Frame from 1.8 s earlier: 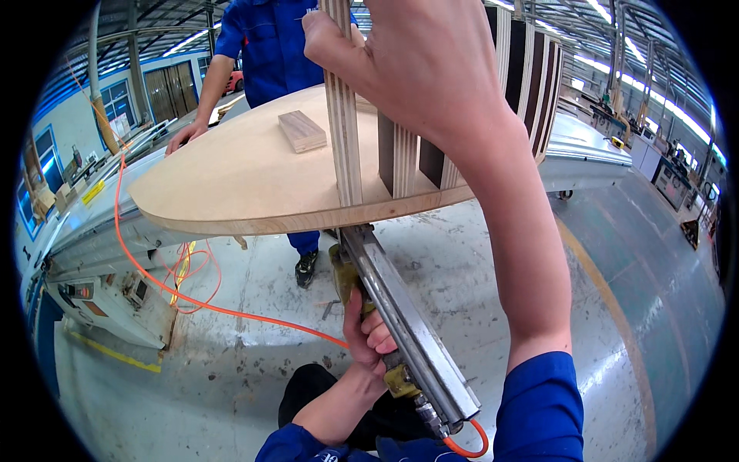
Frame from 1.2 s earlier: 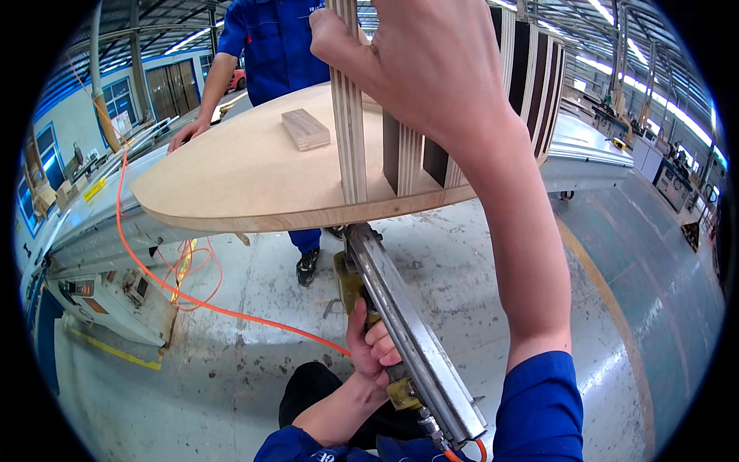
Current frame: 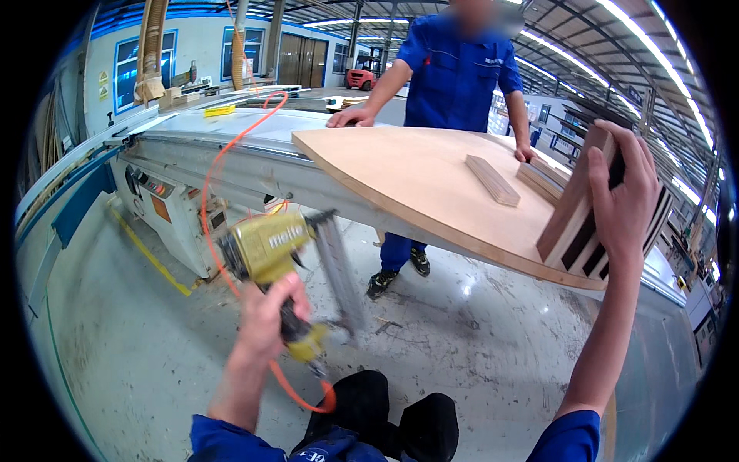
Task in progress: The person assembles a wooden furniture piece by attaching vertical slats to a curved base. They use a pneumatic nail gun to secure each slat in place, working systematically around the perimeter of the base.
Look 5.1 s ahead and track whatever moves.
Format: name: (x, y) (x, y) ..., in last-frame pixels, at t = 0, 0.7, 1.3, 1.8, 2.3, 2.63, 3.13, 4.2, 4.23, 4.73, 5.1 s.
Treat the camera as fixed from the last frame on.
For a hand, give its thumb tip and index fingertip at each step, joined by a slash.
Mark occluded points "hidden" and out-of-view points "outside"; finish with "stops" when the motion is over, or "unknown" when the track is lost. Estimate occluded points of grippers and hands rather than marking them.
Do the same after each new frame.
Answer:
yellow pneumatic nail gun with orange hose: (289, 277) (253, 123) (263, 120) (263, 121) (274, 117) stops
brown-faced plywood slat: (492, 180) (492, 180) (492, 180) (492, 180) (492, 180) (498, 189) (546, 142) (558, 181) (558, 180) (548, 179) (559, 184)
left hand: (298, 273)/(308, 267) (250, 124)/(264, 114) (261, 125)/(271, 111) (257, 128)/(270, 113) (337, 93)/(346, 70) (478, 179)/(507, 179) (520, 114)/(531, 107) (534, 203)/(541, 168) (532, 202)/(539, 169) (532, 237)/(535, 185) (530, 257)/(533, 220)
right hand: (599, 153)/(607, 131) (609, 163)/(613, 136) (593, 159)/(604, 136) (609, 165)/(613, 141) (600, 161)/(611, 139) (597, 158)/(607, 138) (591, 156)/(604, 138) (593, 151)/(603, 137) (592, 150)/(602, 137) stops

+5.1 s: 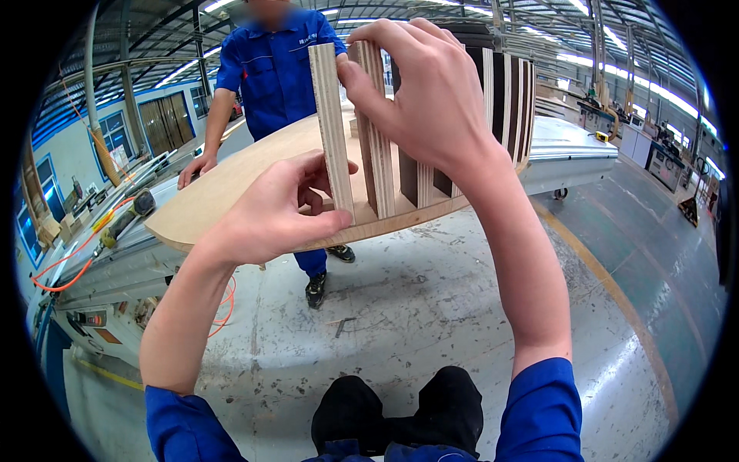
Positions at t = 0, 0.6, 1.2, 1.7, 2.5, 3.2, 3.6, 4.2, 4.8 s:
brown-faced plywood slat: (331, 134) (327, 135) (332, 137) (337, 141) (330, 143) (331, 142) (332, 140) (331, 141) (348, 148)
left hand: (352, 222)/(351, 179) (343, 233)/(335, 187) (349, 226)/(339, 184) (346, 233)/(338, 186) (342, 232)/(340, 183) (339, 234)/(334, 187) (339, 235)/(334, 188) (341, 234)/(334, 193) (335, 235)/(334, 183)
right hand: (347, 67)/(365, 43) (300, 76)/(336, 72) (297, 68)/(337, 60) (299, 66)/(334, 53) (304, 62)/(340, 52) (305, 63)/(340, 48) (300, 65)/(336, 54) (301, 69)/(341, 55) (295, 62)/(329, 43)

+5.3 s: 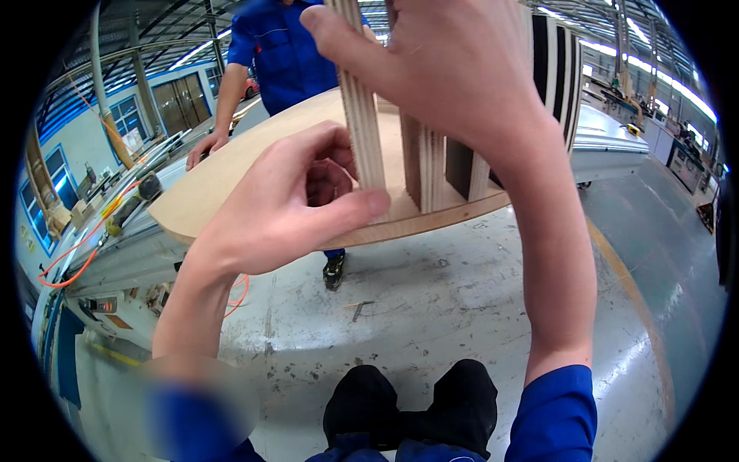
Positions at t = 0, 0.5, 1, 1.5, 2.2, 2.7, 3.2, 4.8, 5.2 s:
yellow pneumatic nail gun with orange hose: (131, 203) (131, 203) (131, 203) (131, 203) (131, 203) (131, 203) (135, 202) (388, 323) (408, 327)
brown-faced plywood slat: (360, 104) (356, 110) (356, 114) (355, 115) (357, 116) (383, 120) (355, 108) (362, 159) (366, 151)
left hand: (380, 213)/(372, 154) (372, 230)/(363, 178) (372, 222)/(364, 178) (371, 231)/(358, 170) (382, 225)/(366, 156) (316, 233)/(303, 151) (133, 206)/(121, 193) (350, 303)/(374, 299) (370, 299)/(391, 303)
right hand: (322, 16)/outside (332, 31)/(376, 22) (324, 20)/(370, 8) (331, 20)/outside (334, 15)/outside (359, 26)/outside (331, 28)/outside (281, 8)/outside outside/(352, 3)

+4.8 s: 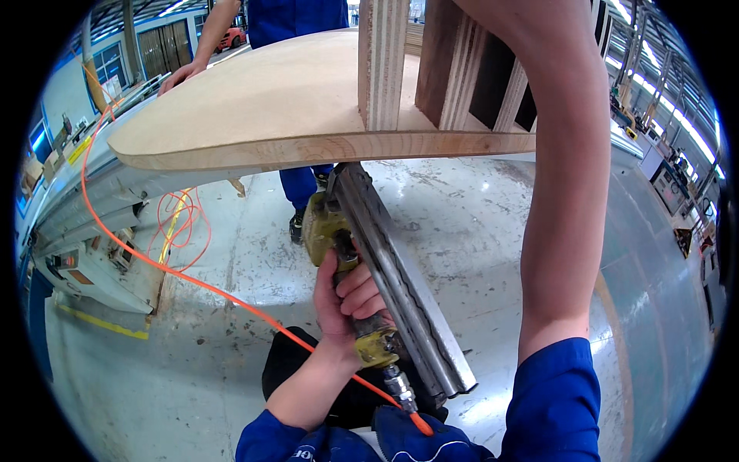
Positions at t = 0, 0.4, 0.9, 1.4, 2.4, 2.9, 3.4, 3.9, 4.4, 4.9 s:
yellow pneumatic nail gun with orange hose: (369, 277) (395, 282) (393, 287) (395, 286) (406, 295) (405, 295) (400, 294) (164, 300) (87, 156) (113, 124)
brown-faced plywood slat: (382, 55) (393, 42) (383, 38) (386, 27) (389, 16) (385, 8) (387, 12) (428, 25) (451, 24) (410, 45)
left hand: (327, 250)/(355, 247) (351, 246)/(377, 253) (351, 262)/(387, 247) (356, 256)/(386, 252) (367, 269)/(381, 288) (369, 269)/(383, 289) (363, 270)/(387, 276) (174, 297)/(181, 298) (90, 160)/(94, 131) (106, 136)/(108, 117)

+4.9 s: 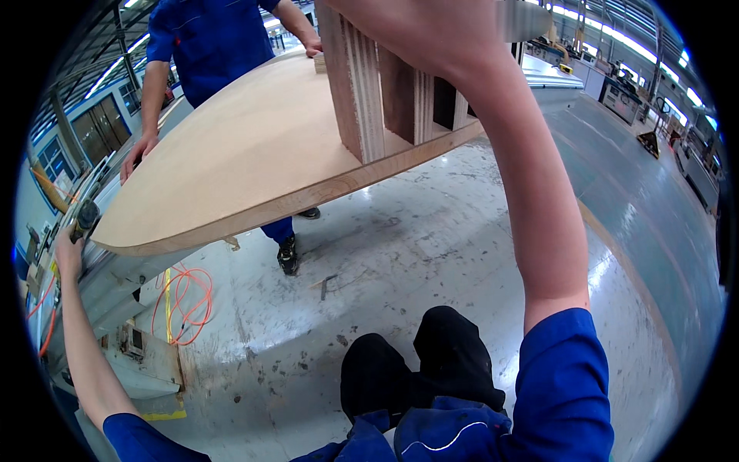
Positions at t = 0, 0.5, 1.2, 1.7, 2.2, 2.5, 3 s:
yellow pneumatic nail gun with orange hose: (78, 225) (77, 231) (73, 244) stops
brown-faced plywood slat: (352, 79) (338, 80) (275, 64) (274, 70) (260, 76) stops
left hand: (76, 239)/(71, 219) (91, 163)/(81, 136) (347, 178)/(317, 143) (315, 134)/(288, 105) (165, 120)/(163, 140) (142, 176)/(129, 191) (161, 157)/(147, 175)
right hand: outside outside (425, 127)/(475, 24) (444, 94)/(480, 36) (490, 95)/(520, 58) (530, 45)/(541, 35) (526, 27)/(515, 24)

